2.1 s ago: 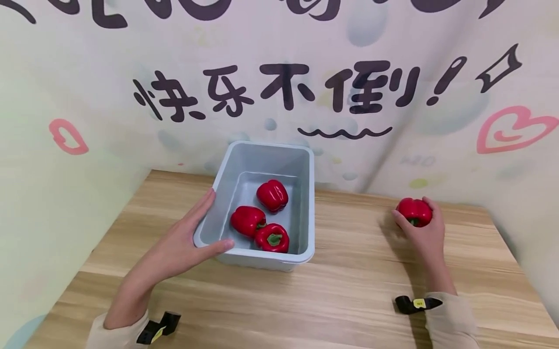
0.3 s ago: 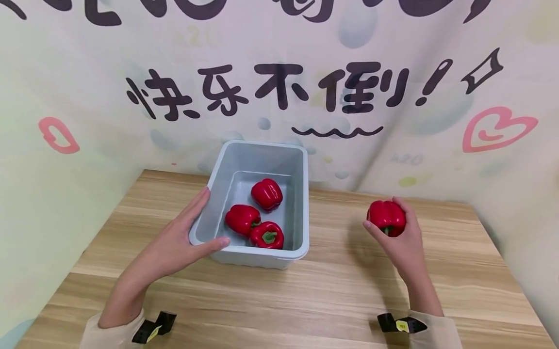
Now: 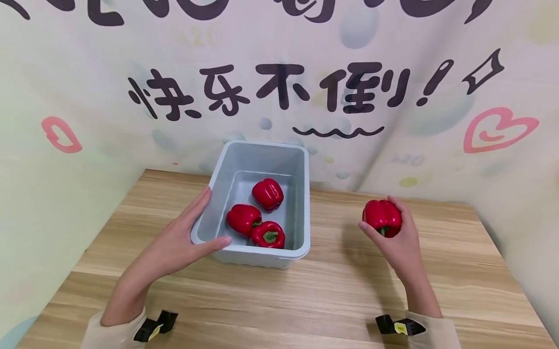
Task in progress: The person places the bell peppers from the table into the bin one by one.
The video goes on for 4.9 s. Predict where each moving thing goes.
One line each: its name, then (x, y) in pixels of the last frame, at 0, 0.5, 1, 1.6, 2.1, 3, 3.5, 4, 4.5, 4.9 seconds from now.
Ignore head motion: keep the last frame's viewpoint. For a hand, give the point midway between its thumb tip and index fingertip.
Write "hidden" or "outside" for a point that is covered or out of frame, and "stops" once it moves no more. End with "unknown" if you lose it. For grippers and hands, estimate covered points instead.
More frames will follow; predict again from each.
red bell pepper: (382, 218) (376, 220) (366, 222) (356, 223) (342, 226) (325, 229) (320, 229) (318, 228) stops
right hand: (374, 210) (368, 212) (356, 215) (348, 217) (331, 222) (311, 228) (306, 228) (305, 226) stops

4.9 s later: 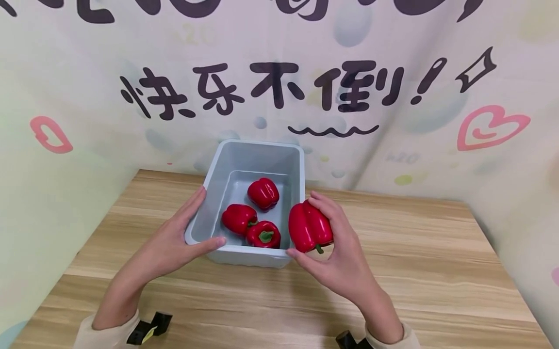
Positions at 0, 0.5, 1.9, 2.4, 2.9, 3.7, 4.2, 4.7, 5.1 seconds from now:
red bell pepper: (311, 226) (308, 226) (300, 225) (297, 225) (292, 224) (265, 216) stops
right hand: (297, 225) (294, 226) (289, 229) (287, 228) (284, 229) (288, 224) (299, 219) (307, 217) (312, 213)

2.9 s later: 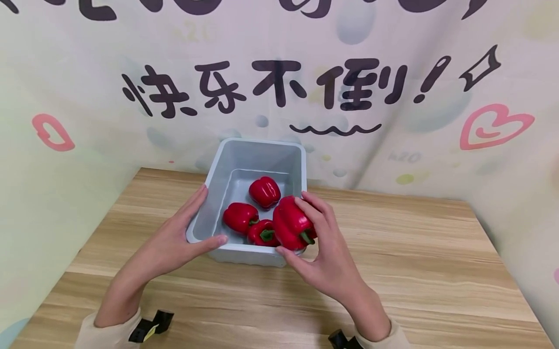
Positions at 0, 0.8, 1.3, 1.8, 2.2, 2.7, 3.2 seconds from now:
red bell pepper: (293, 223) (267, 215) stops
right hand: (285, 228) (290, 223) (300, 218) (309, 216) (314, 212) (317, 209) (321, 207)

